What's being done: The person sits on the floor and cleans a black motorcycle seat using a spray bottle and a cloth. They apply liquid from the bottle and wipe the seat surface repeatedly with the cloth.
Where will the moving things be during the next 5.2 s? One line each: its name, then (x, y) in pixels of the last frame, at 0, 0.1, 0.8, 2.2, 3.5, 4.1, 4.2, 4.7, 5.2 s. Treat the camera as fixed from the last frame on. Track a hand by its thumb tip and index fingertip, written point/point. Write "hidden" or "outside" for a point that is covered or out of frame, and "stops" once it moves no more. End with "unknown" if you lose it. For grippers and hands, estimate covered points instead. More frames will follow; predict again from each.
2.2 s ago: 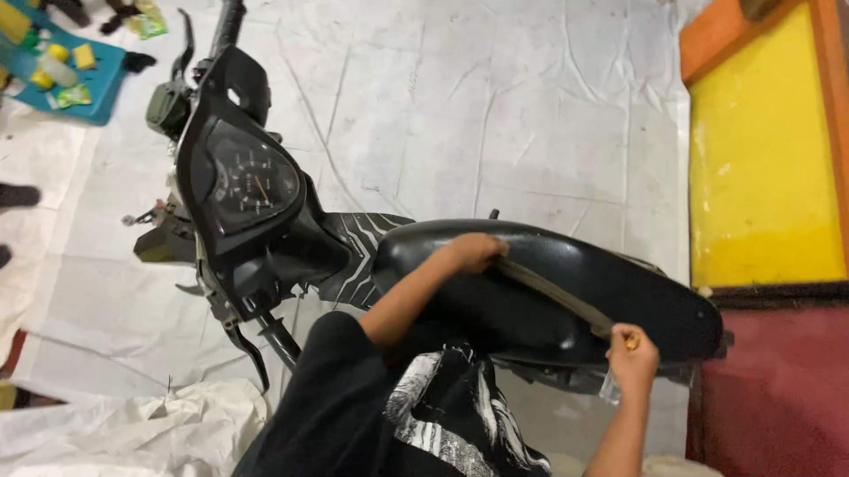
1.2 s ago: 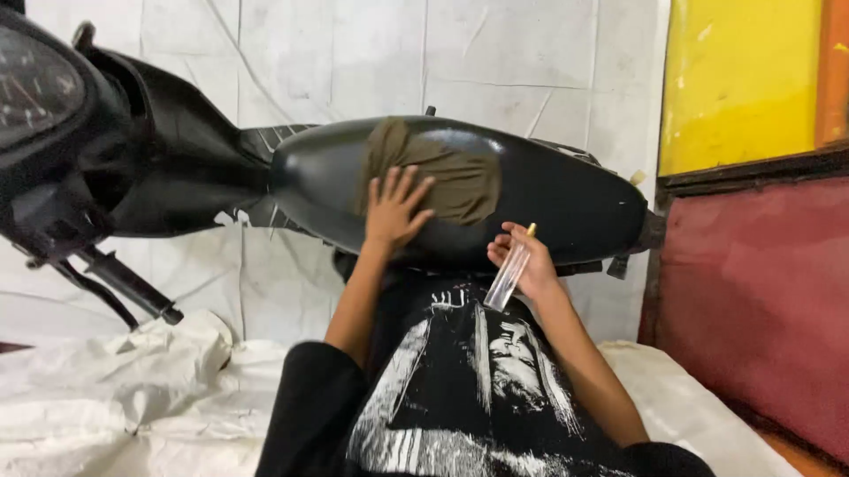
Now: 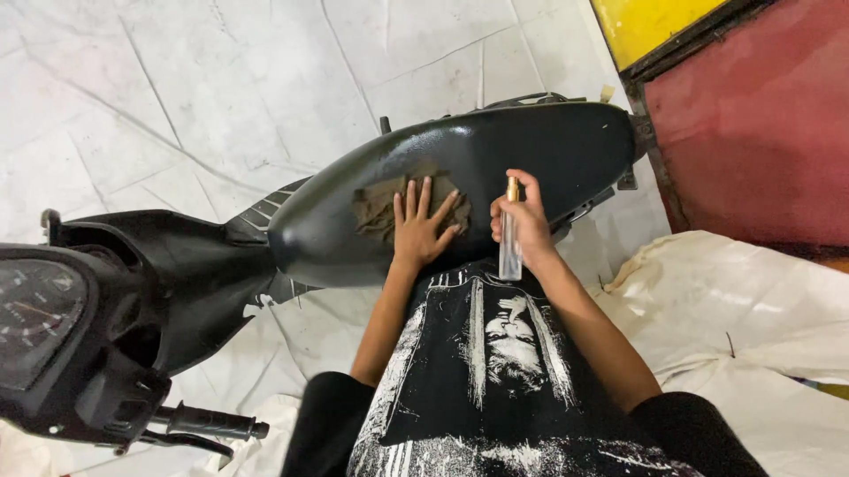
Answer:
olive-brown cloth: (409, 207) (409, 212) (411, 245) (447, 197) (436, 184) (492, 168) (477, 171) (418, 189) (398, 170)
clear spray bottle with gold nozzle: (511, 231) (512, 230) (515, 207) (560, 265) (487, 189) (352, 235) (346, 237) (501, 243) (554, 278)
left hand: (459, 227)/(456, 193) (442, 221)/(433, 190) (453, 265)/(454, 237) (476, 186)/(462, 160) (480, 212)/(455, 164) (372, 245)/(353, 228) (365, 250)/(349, 232) (498, 279)/(500, 273) (519, 276)/(532, 280)
right hand: (504, 201)/(511, 171) (499, 212)/(511, 174) (504, 200)/(506, 169) (544, 241)/(564, 208) (483, 154)/(479, 133) (464, 159)/(483, 133) (433, 177)/(435, 148) (383, 213)/(370, 194) (373, 179)/(366, 160)

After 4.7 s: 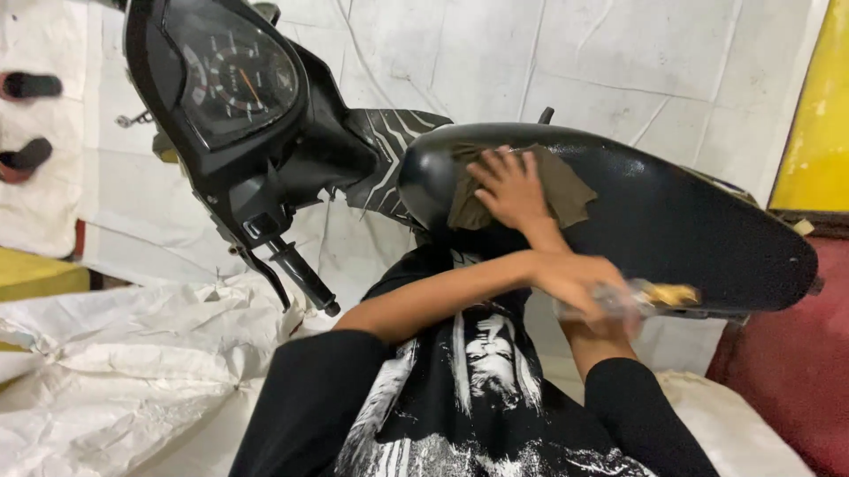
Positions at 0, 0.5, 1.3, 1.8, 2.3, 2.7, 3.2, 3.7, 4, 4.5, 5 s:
olive-brown cloth: (523, 188) (514, 158) (500, 173) (529, 157) (514, 158) (501, 155) (462, 168) (475, 187) (504, 205) (515, 262) (585, 291)
clear spray bottle with gold nozzle: (630, 297) (656, 357) (422, 224) (432, 241) (417, 253) (403, 251) (399, 248) (396, 236) (402, 238) (409, 238) (410, 246)
left hand: (605, 331)/(611, 326) (614, 335)/(626, 345) (441, 244)/(427, 222) (455, 260)/(450, 245) (439, 268)/(434, 258) (430, 261)/(422, 252) (427, 259)/(419, 252) (425, 250)/(417, 245) (430, 246)/(418, 242) (439, 248)/(428, 232) (430, 265)/(428, 237)
right hand: (475, 194)/(472, 169) (484, 156)/(487, 133) (478, 178)/(477, 154) (486, 144)/(505, 128) (449, 167)/(461, 152) (430, 172)/(440, 152) (428, 210)/(413, 190) (456, 214)/(452, 186) (452, 249)/(452, 227) (493, 279)/(501, 249) (565, 292)/(576, 276)

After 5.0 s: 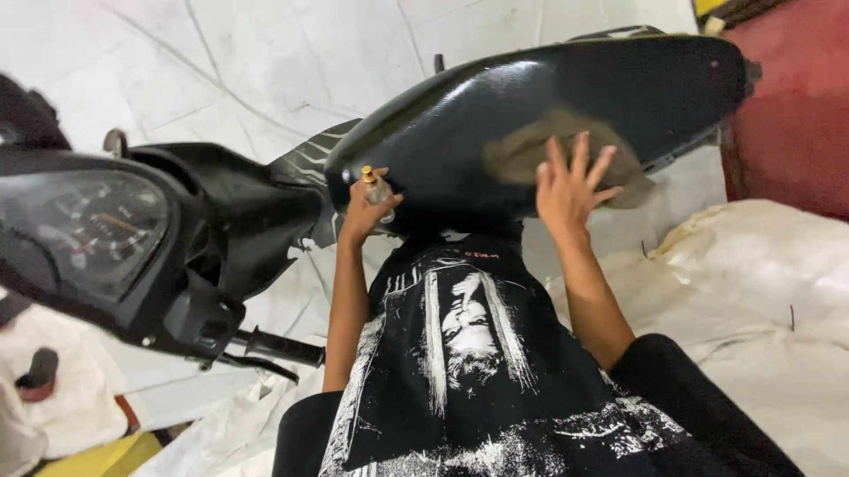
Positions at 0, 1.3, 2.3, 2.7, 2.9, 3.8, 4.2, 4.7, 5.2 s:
olive-brown cloth: (568, 155) (696, 77) (657, 78) (656, 65) (649, 34) (617, 15) (556, 72) (589, 50) (591, 80)
clear spray bottle with gold nozzle: (377, 192) (440, 206) (483, 201) (471, 199) (454, 201) (421, 183) (424, 181) (429, 174) (451, 197)
left hand: (403, 201)/(390, 176) (457, 209)/(448, 190) (441, 168)/(485, 193) (418, 169)/(474, 192) (420, 158)/(458, 185) (404, 167)/(425, 185) (425, 154)/(435, 184) (449, 165)/(441, 183) (470, 204)/(458, 195)
right hand: (548, 166)/(552, 145) (676, 81)/(701, 55) (579, 98)/(596, 63) (603, 79)/(610, 66) (618, 61)/(632, 40) (622, 27)/(625, 8) (538, 85)/(530, 72) (579, 64)/(581, 37) (580, 99)/(593, 67)

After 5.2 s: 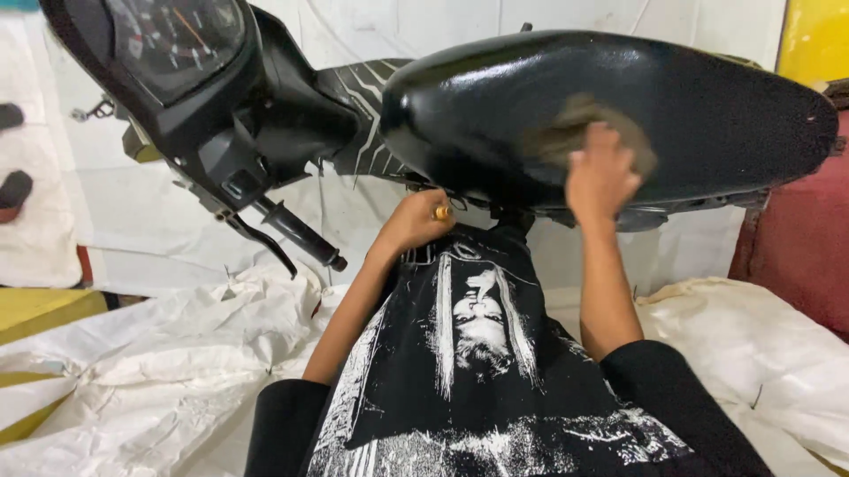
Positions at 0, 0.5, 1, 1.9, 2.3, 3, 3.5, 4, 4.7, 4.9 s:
olive-brown cloth: (590, 139) (602, 164) (545, 166) (628, 182) (619, 166) (512, 186) (502, 185) (492, 193) (579, 174) (634, 192)
clear spray bottle with gold nozzle: (435, 215) (432, 202) (430, 206) (432, 210) (426, 207) (433, 206) (435, 205) (431, 208) (404, 203) (395, 194)
left hand: (452, 226)/(442, 215) (438, 216)/(435, 202) (430, 219)/(423, 209) (430, 221)/(423, 212) (418, 220)/(417, 213) (435, 219)/(429, 210) (434, 218)/(432, 209) (429, 218)/(427, 209) (419, 217)/(413, 207) (418, 201)/(410, 200)
right hand: (577, 154)/(594, 127) (559, 173)/(566, 171) (517, 169)/(527, 141) (579, 180)/(607, 159) (588, 174)/(609, 148) (468, 191)/(464, 165) (461, 198)/(452, 184) (469, 214)/(446, 206) (552, 191)/(561, 162) (600, 192)/(623, 181)

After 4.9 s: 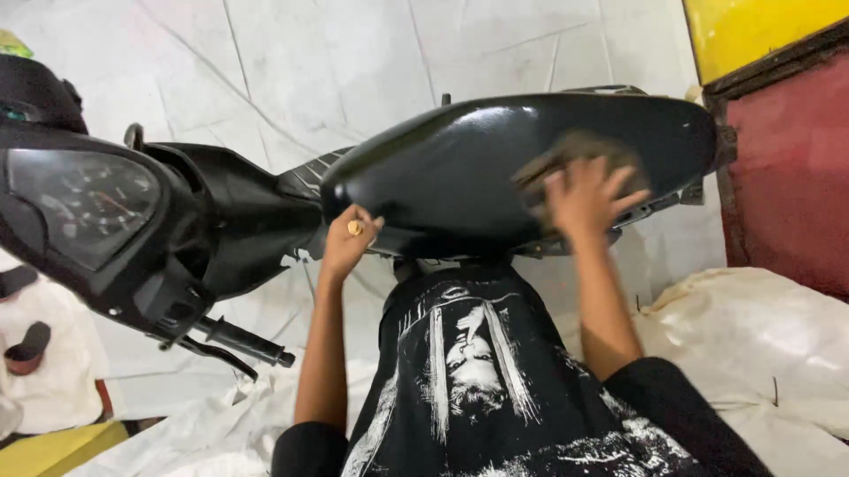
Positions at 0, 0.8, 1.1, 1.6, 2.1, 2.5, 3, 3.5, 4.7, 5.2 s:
olive-brown cloth: (581, 175) (565, 112) (623, 112) (584, 134) (577, 137) (523, 168) (520, 152) (497, 137) (536, 36) (565, 52)
clear spray bottle with gold nozzle: (356, 229) (392, 196) (385, 198) (383, 190) (389, 171) (493, 158) (442, 118) (337, 105) (439, 82) (465, 83)
left hand: (380, 231)/(371, 231) (420, 193)/(399, 175) (418, 196)/(395, 175) (415, 198)/(394, 174) (429, 190)/(404, 175) (516, 170)/(502, 155) (476, 163)/(464, 147) (421, 153)/(401, 139) (446, 108)/(430, 82) (441, 95)/(432, 78)
right hand: (550, 183)/(570, 167) (546, 160)/(551, 130) (584, 138)/(596, 106) (540, 150)/(547, 124) (519, 140)/(514, 123) (535, 138)/(521, 132) (592, 161)/(574, 153) (604, 144)/(580, 134) (638, 45)/(641, 10) (633, 36)/(639, 8)

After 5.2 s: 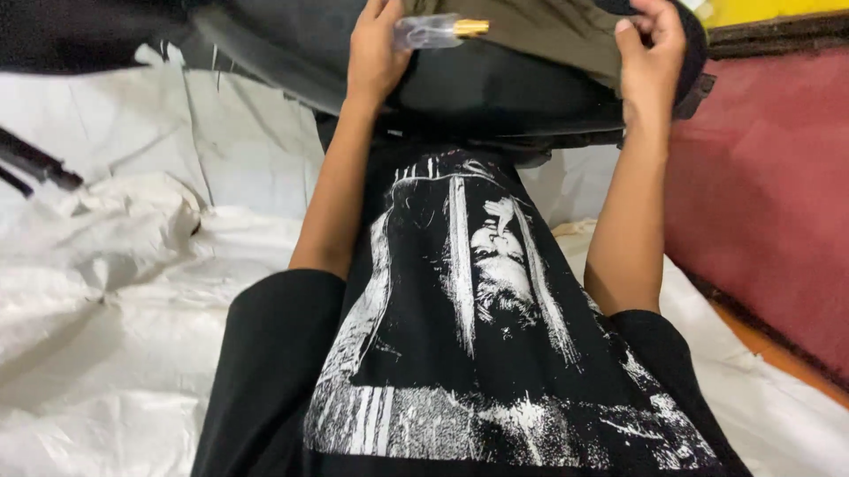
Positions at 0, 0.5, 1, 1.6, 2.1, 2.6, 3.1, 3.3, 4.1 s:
olive-brown cloth: (550, 29) (518, 52) (544, 77) (534, 74) (535, 120) (518, 83) (497, 46) (418, 43) (533, 120)
clear spray bottle with gold nozzle: (438, 32) (360, 19) (358, 43) (249, 35) (287, 76) (290, 68) (275, 73) (268, 71) (243, 71)
left hand: (408, 39)/(402, 15) (382, 30)/(378, 27) (401, 71)/(388, 61) (306, 28)/outside (325, 61)/(275, 14) (320, 52)/(278, 11) (308, 59)/(269, 24) (307, 59)/(272, 26) (284, 59)/(252, 33)
right hand: (619, 34)/(632, 4) (632, 82)/(645, 44) (553, 62)/(565, 39) (519, 96)/(539, 48) (527, 125)/(544, 95) (478, 92)/(503, 54) (441, 38)/(477, 5) (403, 51)/(415, 15) (481, 105)/(505, 105)

